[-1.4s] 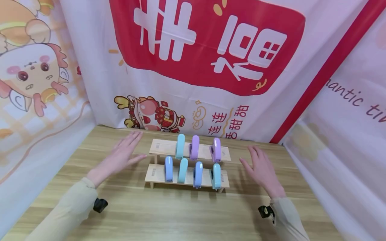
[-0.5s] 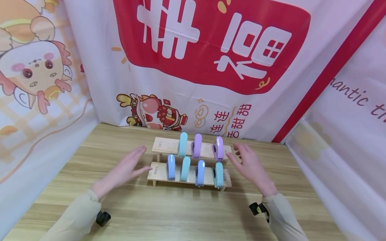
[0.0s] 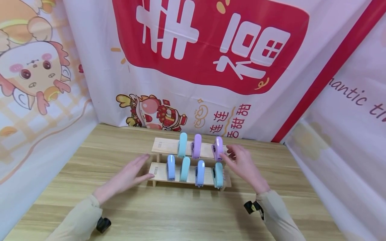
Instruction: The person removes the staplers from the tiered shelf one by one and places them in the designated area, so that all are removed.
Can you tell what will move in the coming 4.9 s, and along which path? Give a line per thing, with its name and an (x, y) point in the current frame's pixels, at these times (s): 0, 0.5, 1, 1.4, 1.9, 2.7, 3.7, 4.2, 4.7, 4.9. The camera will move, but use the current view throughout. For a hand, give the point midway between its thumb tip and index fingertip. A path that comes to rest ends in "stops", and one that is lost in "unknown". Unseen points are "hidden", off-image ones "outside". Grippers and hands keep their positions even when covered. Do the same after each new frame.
purple stapler: (218, 148) (218, 148) (218, 148) (219, 148) (221, 147) (237, 146) (251, 155) (252, 159) (250, 161) (250, 161)
right hand: (219, 151) (214, 151) (213, 151) (213, 152) (216, 151) (231, 149) (247, 159) (248, 163) (246, 165) (246, 165)

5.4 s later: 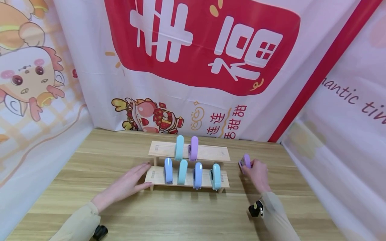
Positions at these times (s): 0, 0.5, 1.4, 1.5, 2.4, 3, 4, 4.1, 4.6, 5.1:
right hand: (243, 167) (243, 168) (243, 167) (244, 165) (236, 152) (219, 151) (195, 153) (193, 153) (189, 153) (188, 152)

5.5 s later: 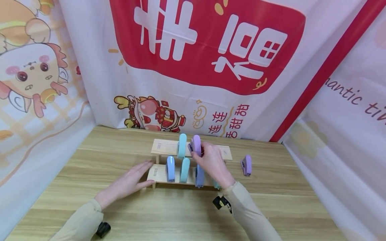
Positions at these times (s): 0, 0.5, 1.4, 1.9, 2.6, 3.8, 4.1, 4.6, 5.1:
purple stapler: (195, 145) (196, 146) (203, 144) (218, 143) (244, 145) (266, 156) (266, 158) (267, 161) (265, 162)
right hand: (192, 151) (192, 151) (201, 149) (214, 148) (240, 149) (261, 160) (262, 162) (262, 166) (262, 167)

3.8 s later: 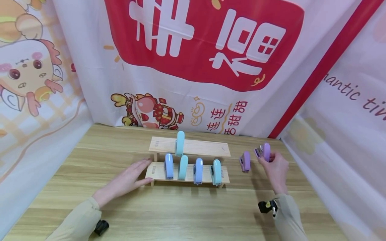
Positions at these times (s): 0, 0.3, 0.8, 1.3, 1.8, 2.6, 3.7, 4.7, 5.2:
purple stapler: (264, 153) (265, 155) (265, 158) (263, 159) (262, 160) (262, 162) stops
right hand: (260, 157) (260, 159) (261, 163) (260, 164) (260, 165) (260, 166) (262, 165) (243, 148) (221, 146)

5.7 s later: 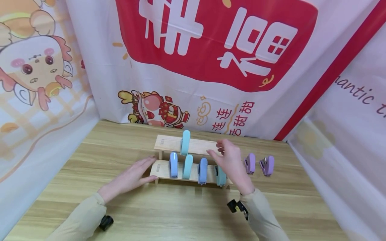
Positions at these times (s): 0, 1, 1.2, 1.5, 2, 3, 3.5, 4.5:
mint green stapler: (185, 143) (185, 143) (185, 142) (185, 142) (187, 141) (188, 139) (199, 137) (248, 140)
right hand: (208, 147) (185, 146) (183, 145) (182, 145) (182, 147) (187, 144) (198, 141) (245, 145)

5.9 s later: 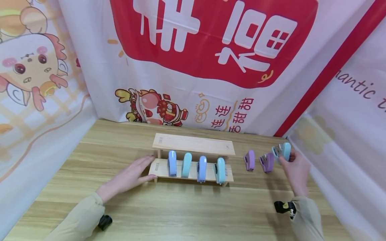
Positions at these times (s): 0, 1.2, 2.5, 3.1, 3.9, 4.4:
mint green stapler: (283, 151) (287, 160) (284, 164) stops
right hand: (280, 156) (285, 163) (283, 166) (283, 167) (288, 165) (281, 164)

